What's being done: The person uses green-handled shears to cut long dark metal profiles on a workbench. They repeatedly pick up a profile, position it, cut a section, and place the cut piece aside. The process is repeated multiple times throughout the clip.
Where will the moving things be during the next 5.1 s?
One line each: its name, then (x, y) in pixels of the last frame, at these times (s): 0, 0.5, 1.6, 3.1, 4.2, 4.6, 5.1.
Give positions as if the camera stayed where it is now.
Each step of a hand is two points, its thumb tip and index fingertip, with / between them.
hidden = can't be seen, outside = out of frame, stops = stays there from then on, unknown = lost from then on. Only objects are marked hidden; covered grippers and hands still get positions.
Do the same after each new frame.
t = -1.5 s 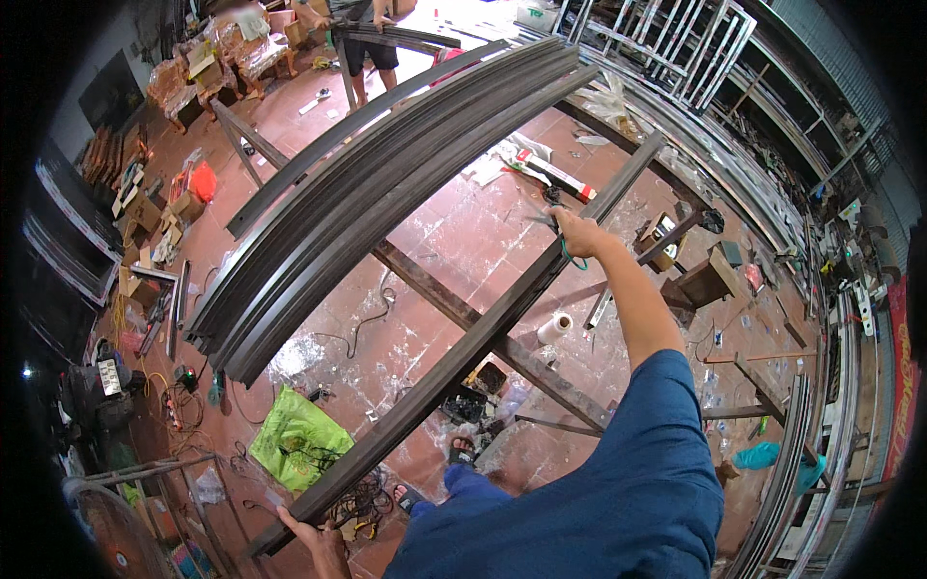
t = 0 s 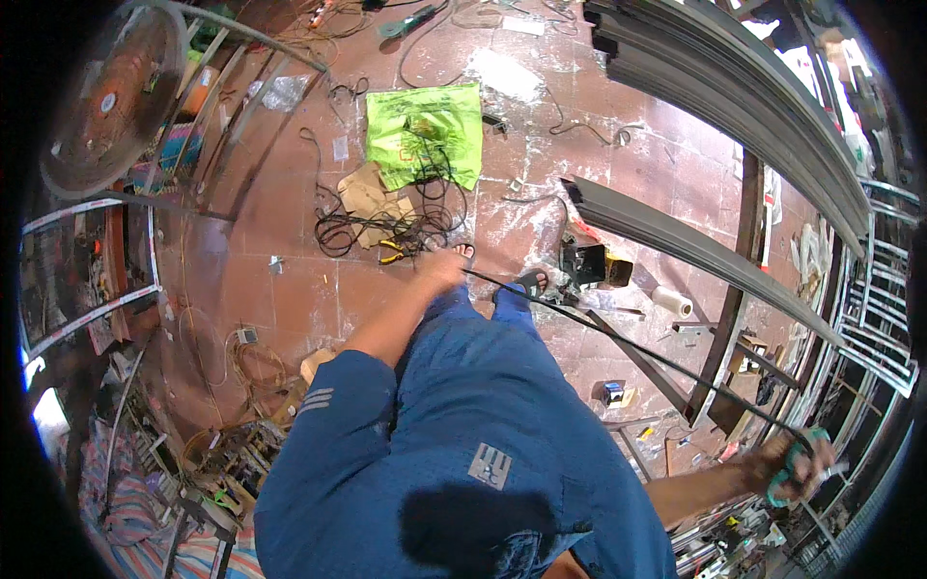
green-handled shears: (797, 466) (819, 460) (602, 302) (610, 346) (740, 117) (723, 90) (753, 116)
black rubber seal strip: (645, 352) (262, 195) (550, 305) (574, 260) (532, 242) (542, 233) (545, 221)
left hand: (460, 282)/(456, 273) (211, 116)/(222, 124) (532, 303)/(526, 305) (562, 259)/(558, 270) (524, 245)/(521, 248) (537, 238)/(537, 235) (554, 228)/(551, 222)
right hand: (816, 478)/(830, 461) (834, 472)/(837, 463) (565, 305)/(582, 283) (602, 375)/(566, 321) (725, 137)/(733, 116) (720, 101)/(729, 81) (665, 250)/(682, 217)

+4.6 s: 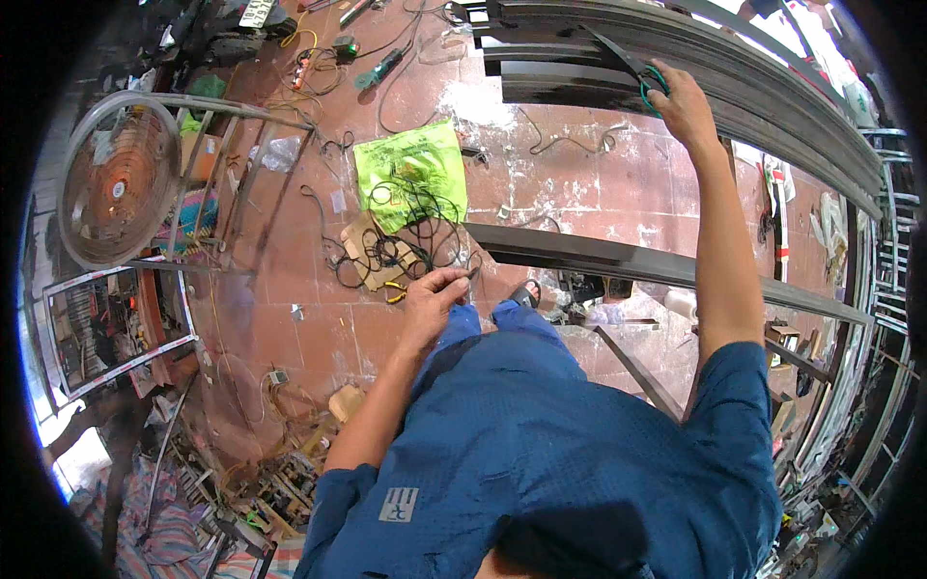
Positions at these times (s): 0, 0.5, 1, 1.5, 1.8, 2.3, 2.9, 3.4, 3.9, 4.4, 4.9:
green-handled shears: (639, 74) (643, 96) (643, 96) (643, 96) (643, 96) hidden hidden hidden hidden hidden hidden
long dark metal profile: (681, 271) (684, 274) (679, 273) (681, 272) (681, 273) (680, 273) (682, 273) (684, 274) (688, 275) (695, 276) (700, 276)
black rubber seal strip: (471, 275) (475, 263) (485, 266) (478, 261) (477, 258) (477, 261) (472, 259) (464, 260) stops
left hand: (463, 282)/(467, 277) (482, 269)/(484, 262) (482, 266)/(488, 263) (482, 266)/(485, 263) (485, 263)/(487, 264) (486, 262)/(486, 271) (486, 262)/(478, 261) (480, 259)/(474, 253) (477, 258)/(468, 254) stops
right hand: (652, 87)/(658, 60) (598, 274)/(613, 234) (599, 270)/(612, 235) (600, 268)/(612, 234) (602, 269)/(614, 235) (599, 267)/(612, 234) stops

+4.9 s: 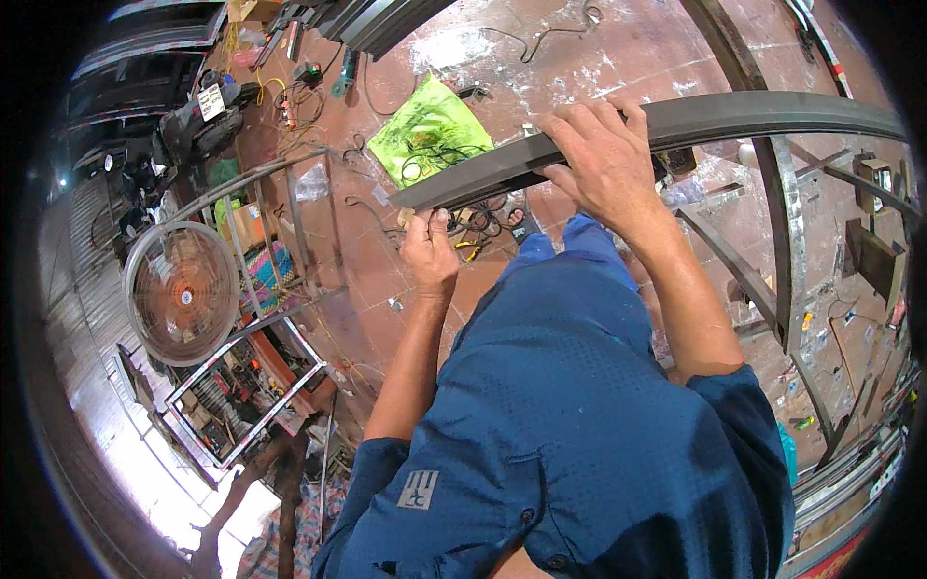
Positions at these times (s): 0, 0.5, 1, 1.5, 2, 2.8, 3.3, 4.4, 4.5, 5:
long dark metal profile: (692, 119) (687, 118) (692, 117) (696, 119) (678, 134) (699, 136) (696, 131) (707, 171) (723, 179) (754, 174)
black rubber seal strip: (435, 217) (426, 220) (431, 214) (436, 206) (473, 207) (485, 212) (489, 215) (504, 236) (512, 244) (540, 243)
left hand: (438, 211)/(438, 207) (438, 213)/(445, 218) (441, 214)/(446, 210) (444, 217)/(443, 201) (421, 192)/(445, 190) (435, 194)/(453, 200) (441, 229)/(446, 229) (449, 218)/(458, 229) (455, 232)/(467, 237) (511, 264)/(519, 213)
right hand: (551, 166)/(545, 123) (552, 164)/(543, 120) (553, 164)/(544, 122) (552, 162)/(542, 118) (510, 221)/(506, 209) (695, 170)/(691, 161) (553, 204)/(548, 207) (587, 209)/(590, 224) (591, 217)/(594, 231) (603, 220)/(607, 231)

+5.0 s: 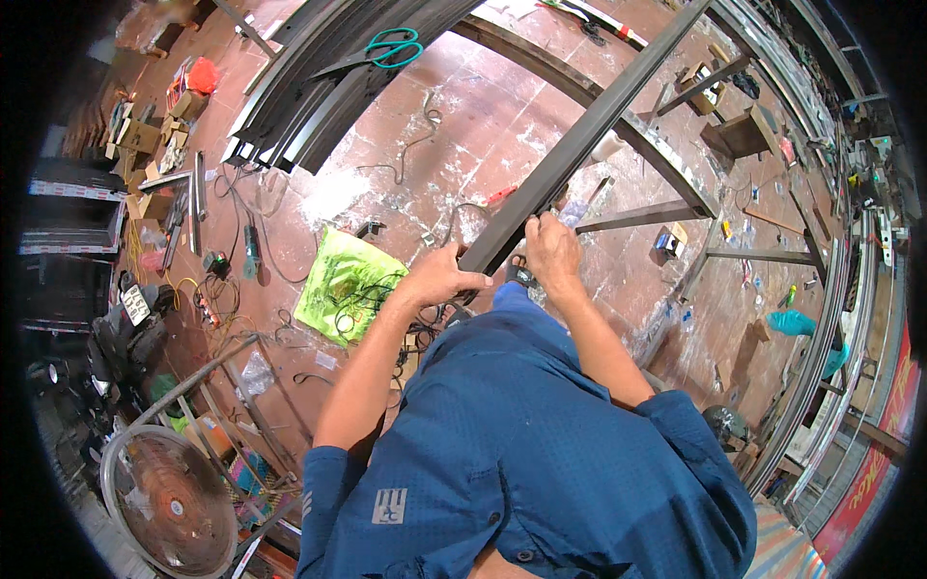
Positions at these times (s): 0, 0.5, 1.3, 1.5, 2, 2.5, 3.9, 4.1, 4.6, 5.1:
long dark metal profile: (601, 116) (603, 127) (608, 125) (601, 126) (600, 133) (611, 125) (600, 133) (597, 127) (602, 115) (620, 94)
black rubber seal strip: (500, 265) (533, 250) (558, 230) (558, 226) (550, 237) (561, 226) (489, 312) (500, 282) (535, 258) (533, 236)
left hand: (489, 285)/(470, 256) (513, 260)/(514, 270) (517, 262)/(520, 257) (517, 263)/(520, 260) (519, 260)/(523, 259) (521, 262)/(526, 263) (358, 391)/(365, 394) (388, 398)/(391, 407) (489, 263)/(477, 244) (509, 255)/(516, 250)
right hand: (533, 218)/(540, 230) (574, 189)/(580, 201) (641, 95)/(647, 104) (602, 150)/(609, 159) (582, 189)/(589, 199) (643, 106)/(647, 107) (584, 195)/(568, 200) (578, 188)/(565, 197) (560, 210)/(561, 218) (557, 206)/(562, 217)

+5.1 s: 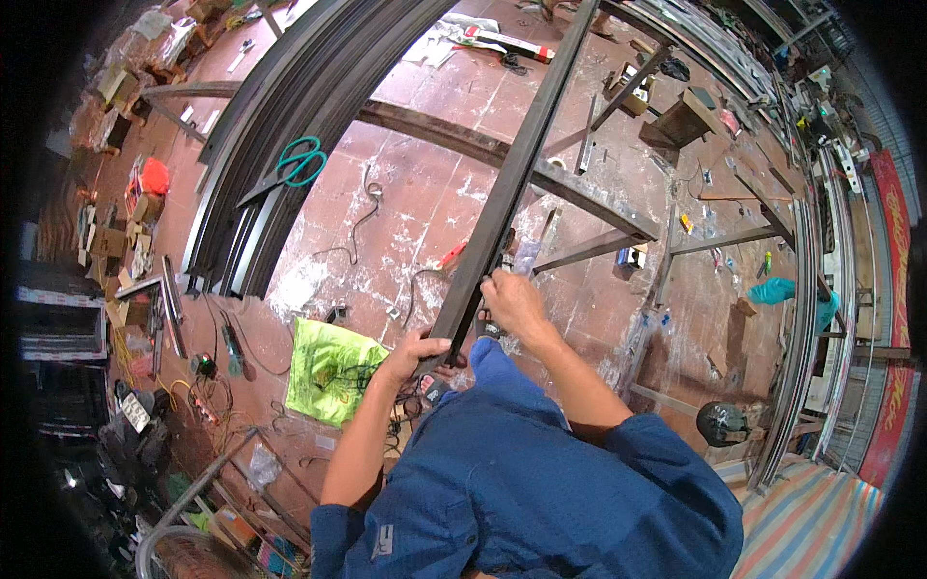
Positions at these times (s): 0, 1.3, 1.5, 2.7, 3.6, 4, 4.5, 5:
long dark metal profile: (524, 151) (515, 173) (515, 176) (509, 173) (529, 122) (517, 155) (511, 166) (509, 162)
black rubber seal strip: (469, 317) (483, 299) (471, 333) (461, 326) (468, 287) (470, 307) (456, 350) (458, 320)
left hand: (447, 345)/(457, 333) (422, 344)/(452, 342) (460, 397)/(459, 387) (417, 350)/(447, 355) (403, 356)/(425, 357) (444, 375)/(442, 378) (444, 381)/(448, 393) (424, 347)/(446, 348)
right hand: (486, 282)/(496, 288) (544, 149)/(551, 153) (504, 244)/(510, 258) (488, 256)/(501, 260) (529, 148)/(536, 159) (524, 171)/(533, 177) (490, 255)/(501, 265) (492, 235)/(505, 237)

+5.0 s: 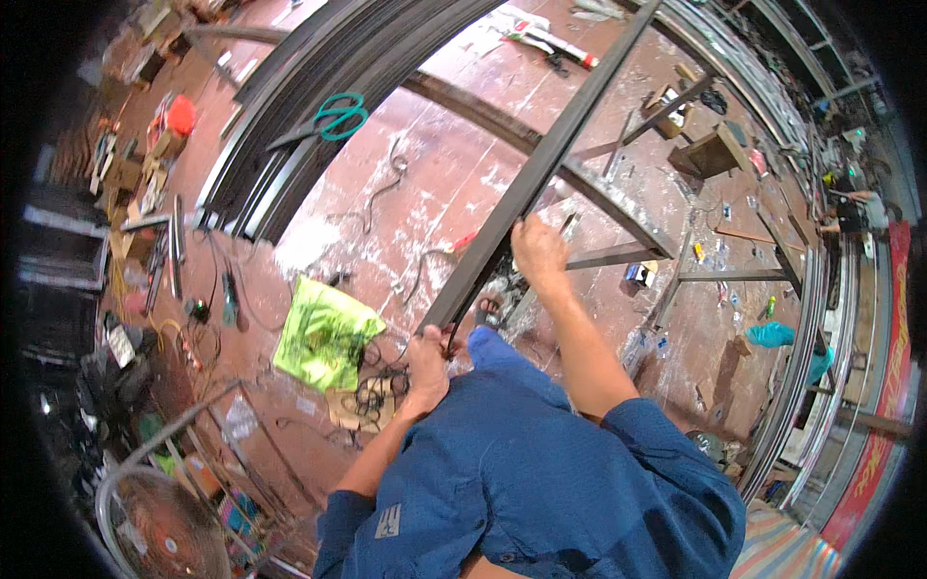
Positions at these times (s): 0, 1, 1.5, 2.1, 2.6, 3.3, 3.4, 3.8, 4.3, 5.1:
long dark metal profile: (547, 156) (557, 140) (564, 122) (574, 108) (574, 104) (577, 103) (566, 99) (537, 171) (554, 152) (545, 150)
black rubber seal strip: (469, 301) (473, 284) (471, 276) (477, 262) (478, 255) (491, 241) (495, 241) (462, 307) (430, 323) (467, 281)
left hand: (431, 321)/(452, 327) (432, 342)/(437, 353) (415, 309)/(445, 319) (391, 313)/(429, 315) (383, 321)/(403, 319) (396, 317)/(402, 322) (410, 325)/(409, 329) (426, 383)/(415, 381) (415, 406)/(399, 388) (451, 320)/(445, 319)
right hand: (518, 224)/(530, 229) (547, 175)/(553, 182) (563, 138)/(569, 147) (585, 115)/(585, 126) (591, 99)/(592, 108) (613, 73)/(614, 80) (597, 72)/(597, 78) (569, 138)/(570, 146) (570, 132)/(578, 138) (563, 136)/(571, 144)

